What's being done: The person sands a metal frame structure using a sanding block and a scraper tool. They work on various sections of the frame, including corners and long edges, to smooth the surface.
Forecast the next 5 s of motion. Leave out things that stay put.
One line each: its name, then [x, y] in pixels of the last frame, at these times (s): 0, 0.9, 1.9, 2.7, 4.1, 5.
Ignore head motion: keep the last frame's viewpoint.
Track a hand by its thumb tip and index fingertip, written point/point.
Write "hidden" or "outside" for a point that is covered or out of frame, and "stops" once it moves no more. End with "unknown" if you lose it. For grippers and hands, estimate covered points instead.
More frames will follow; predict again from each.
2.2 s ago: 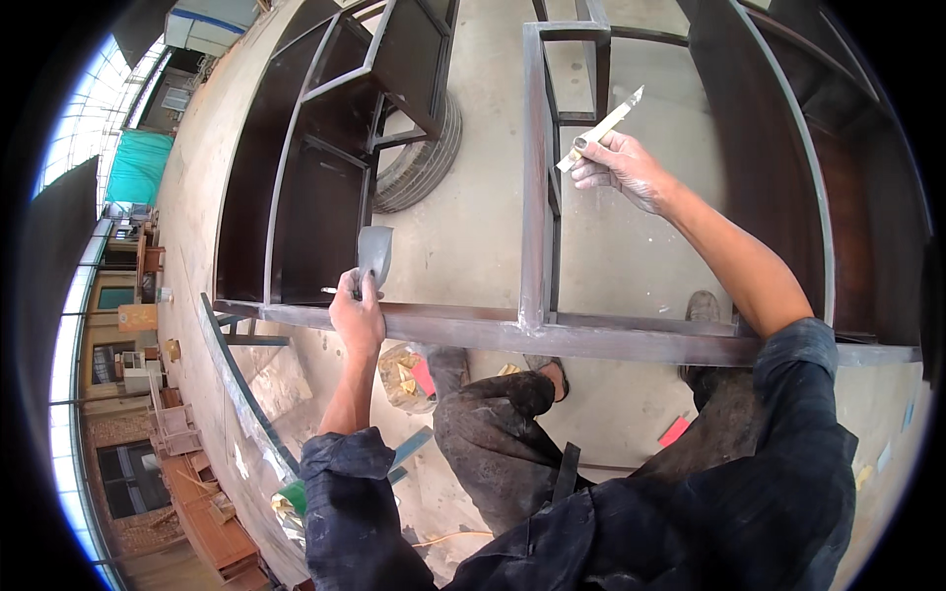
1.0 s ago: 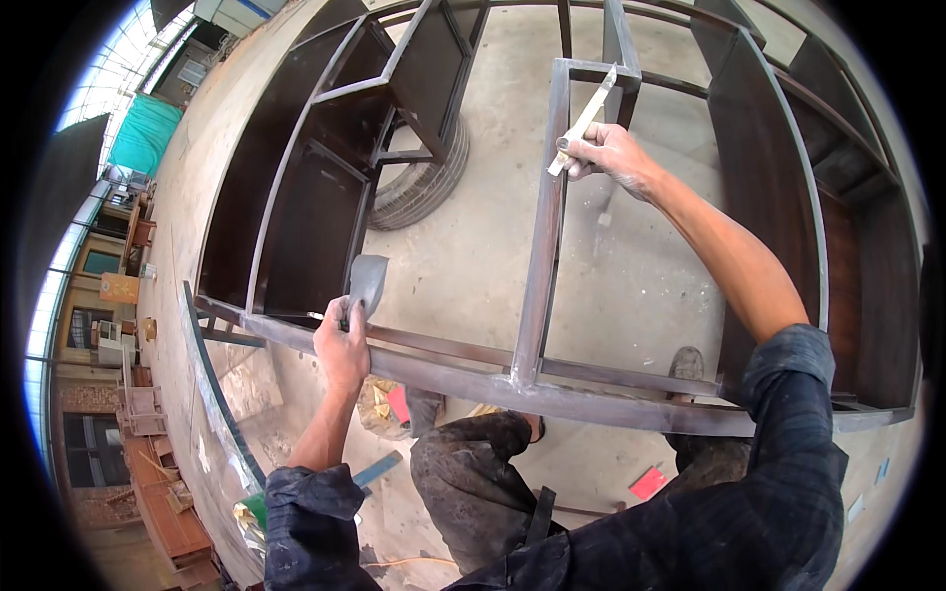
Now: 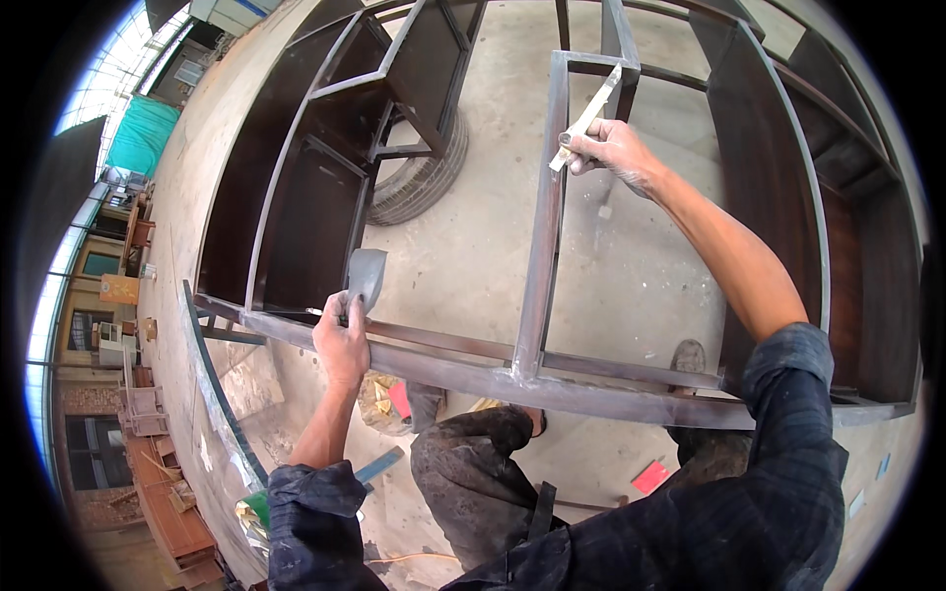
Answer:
yellow-handled scraper knife: [586, 120] [587, 125] [587, 133] [588, 139] [594, 149] [594, 145]

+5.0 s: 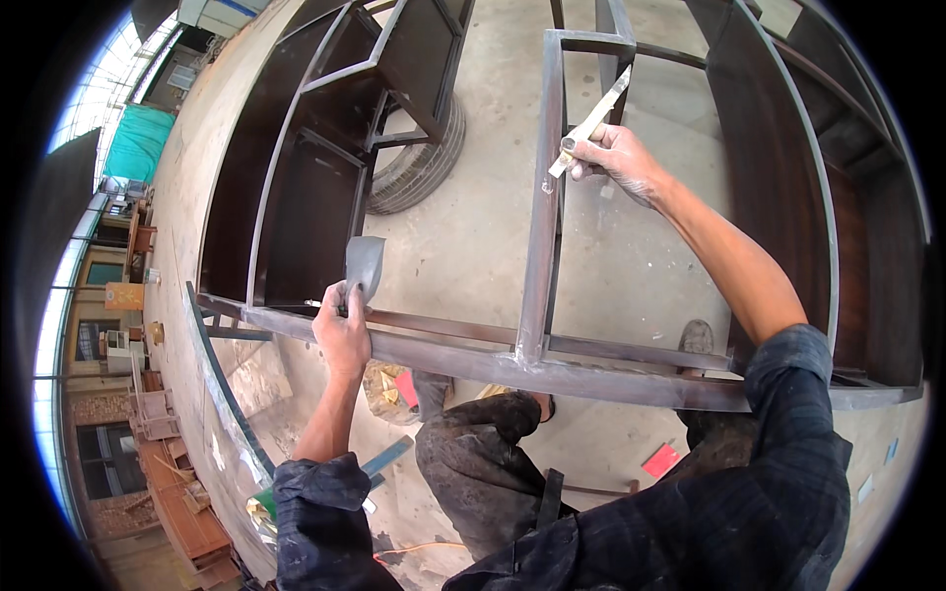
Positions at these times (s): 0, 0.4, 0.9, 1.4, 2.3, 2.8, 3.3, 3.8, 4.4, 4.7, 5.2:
yellow-handled scraper knife: [591, 123] [591, 130] [589, 135] [591, 147] [635, 318] [601, 277] [574, 255] [570, 222] [569, 204] stops
cigarette: [313, 303] [313, 303] [313, 303] [311, 303] [328, 286] stops
right hand: [566, 145]/[562, 156] [568, 149]/[562, 157] [566, 157]/[560, 164] [569, 164]/[562, 174] [623, 293]/[608, 269] [595, 279]/[603, 225] [573, 266]/[565, 228] [575, 241]/[561, 205] [574, 227]/[566, 193] stops

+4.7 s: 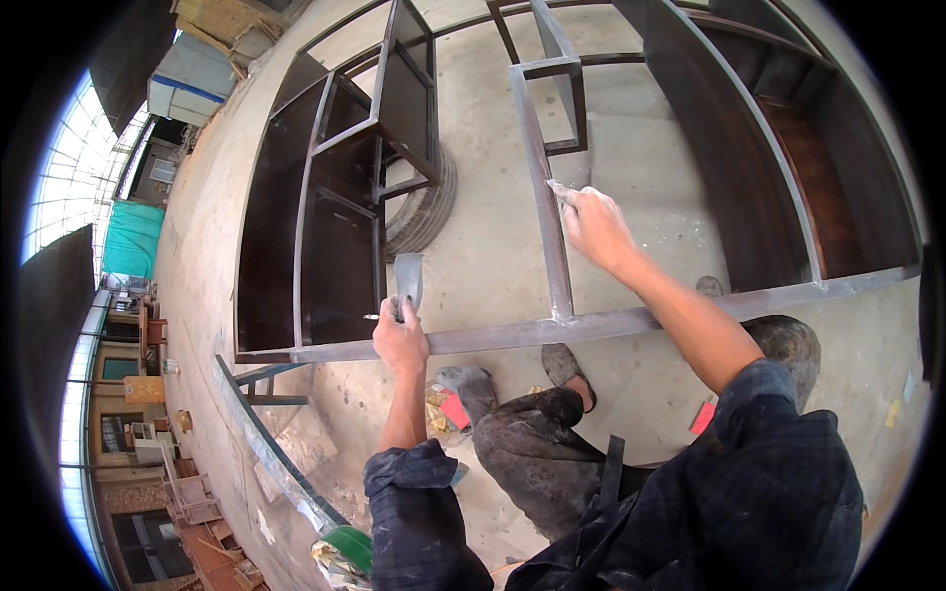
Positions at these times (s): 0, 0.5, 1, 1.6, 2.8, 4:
yellow-handled scraper knife: [562, 194] [560, 197] [560, 190] [554, 165] [645, 403] [584, 322]
grey and yellow sandpaper: [408, 279] [407, 281] [408, 280] [408, 278] [435, 286] [393, 270]
cigarette: [371, 316] [369, 318] [370, 317] [371, 315] [407, 345] [362, 308]
left hand: [404, 300]/[400, 301] [403, 301]/[398, 302] [404, 298]/[402, 301] [403, 300]/[400, 301] [444, 311]/[443, 305] [391, 291]/[389, 293]
right hand: [571, 210]/[558, 187] [569, 208]/[554, 187] [570, 206]/[554, 182] [563, 182]/[549, 162] [633, 391]/[636, 385] [623, 334]/[588, 318]

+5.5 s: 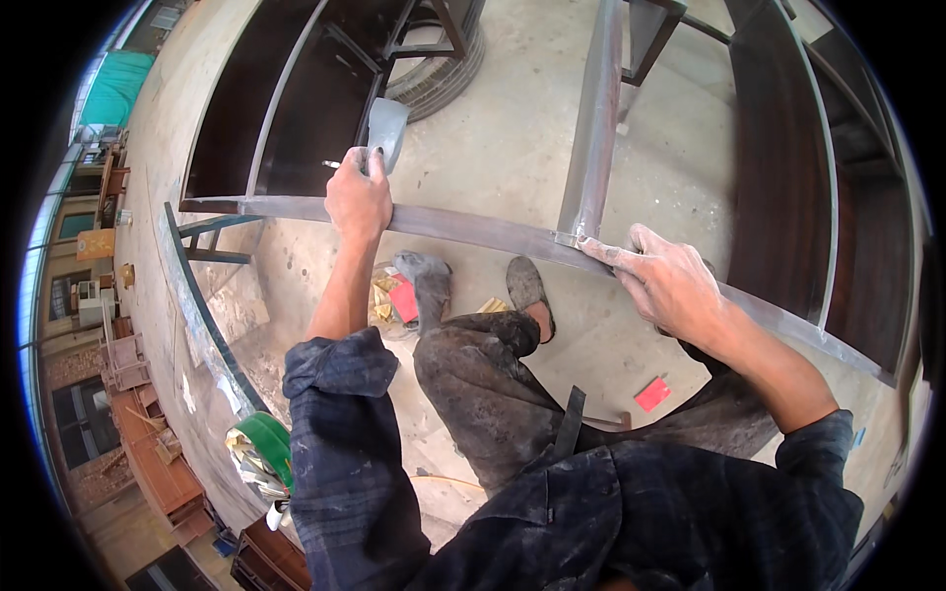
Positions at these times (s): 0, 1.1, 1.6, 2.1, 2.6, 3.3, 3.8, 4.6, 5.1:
yellow-handled scraper knife: [576, 244] [570, 235] [569, 234] [569, 234] [573, 238] [599, 332] [584, 360] stops
grey and yellow sandpaper: [387, 130] [387, 128] [387, 128] [388, 128] [388, 127] [406, 120] [647, 394] [615, 415] [599, 263]
cigarette: [331, 164] [330, 161] [331, 161] [333, 162] [331, 161] [343, 170] [503, 374] [532, 371] [344, 157]
left hand: [377, 153]/[371, 157] [377, 150]/[372, 155] [374, 150]/[367, 157] [378, 150]/[373, 156] [376, 148]/[372, 156] [395, 148]/[398, 146] [578, 370]/[576, 355] [603, 385]/[596, 355] [383, 148]/[372, 141]
right hand: [627, 272]/[592, 245] [625, 265]/[590, 238] [626, 260]/[592, 236] [622, 257]/[588, 233] [630, 270]/[597, 244] [598, 340]/[600, 324] [646, 404]/[638, 379] [595, 446]/[623, 376] [628, 262]/[577, 218]

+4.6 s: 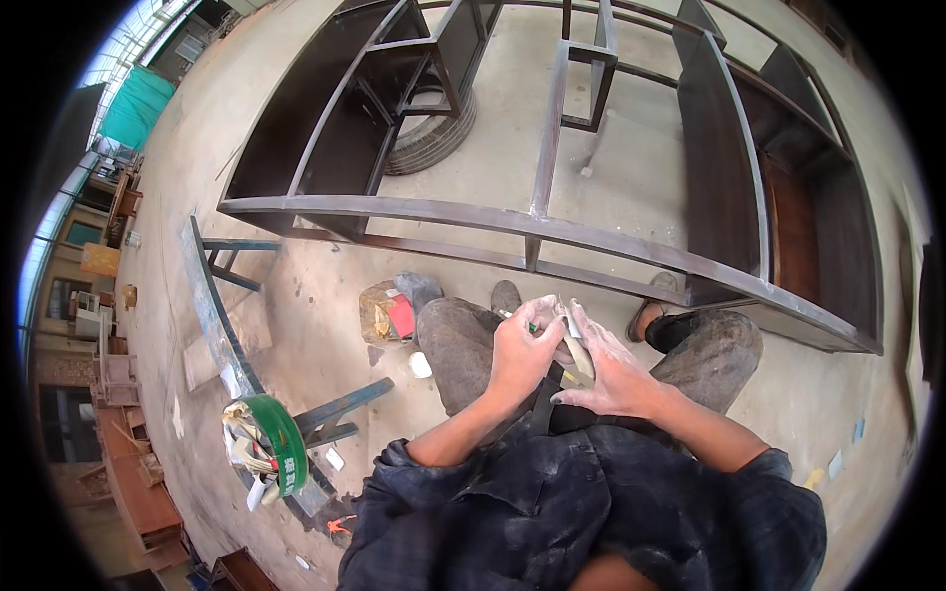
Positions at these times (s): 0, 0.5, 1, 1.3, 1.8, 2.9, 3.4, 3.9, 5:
grey and yellow sandpaper: [576, 349] [553, 239] [573, 130] [574, 99] [555, 130] [583, 59] [577, 96] [561, 208] [573, 135]
cigarette: [504, 313] [369, 174] [369, 177] [366, 181] [355, 194] stops
left hand: [561, 319]/[555, 302] [398, 169]/[390, 165] [403, 172]/[397, 171] [399, 178]/[393, 176] [389, 191]/[384, 187] [386, 191]/[383, 187] [388, 185]/[386, 183] stops
right hand: [564, 382]/[576, 308] [577, 239]/[534, 206] [585, 138]/[550, 119] [586, 101]/[553, 82] [570, 122]/[544, 117] [590, 72]/[577, 51] [576, 124]/[557, 101] [580, 207]/[544, 196] [579, 143]/[548, 122]

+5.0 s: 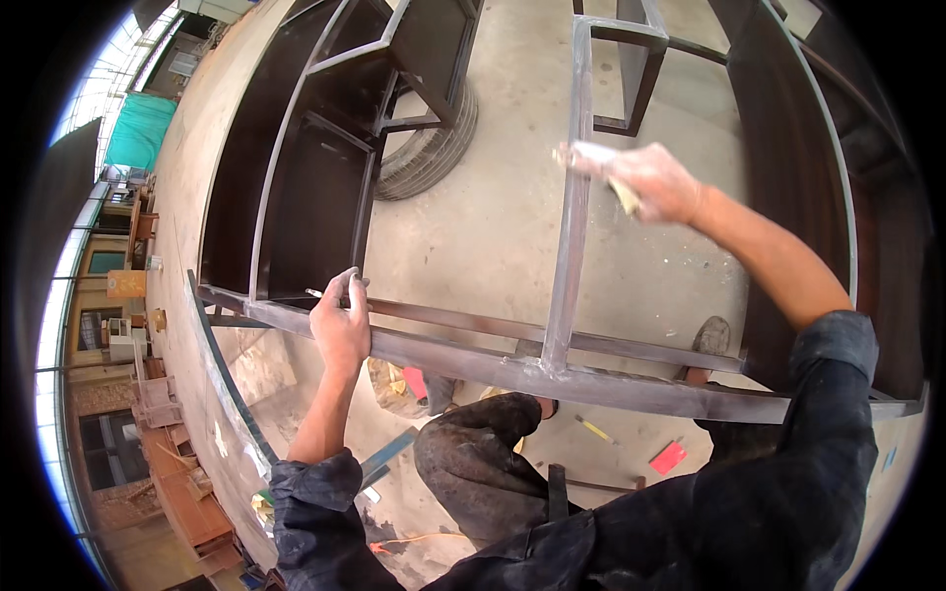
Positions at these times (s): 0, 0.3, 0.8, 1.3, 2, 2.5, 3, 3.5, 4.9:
grey and yellow sandpaper: [613, 180] [594, 233] [549, 401] [583, 387] [558, 388] [544, 405] [525, 390] [621, 394] [483, 374]
cigarette: [315, 293] [315, 285] [326, 260] stops
left hand: [353, 277]/[352, 269] [357, 275]/[355, 267] [366, 252]/[361, 245] [372, 252]/[368, 245] [366, 259]/[364, 252] [367, 258]/[365, 252] stops
right hand: [622, 188]/[573, 164] [610, 244]/[555, 216] [560, 413]/[540, 363] [603, 406]/[601, 353] [573, 391]/[576, 333] [560, 414]/[561, 364] [550, 402]/[526, 350] [632, 410]/[622, 351] [500, 382]/[490, 330]

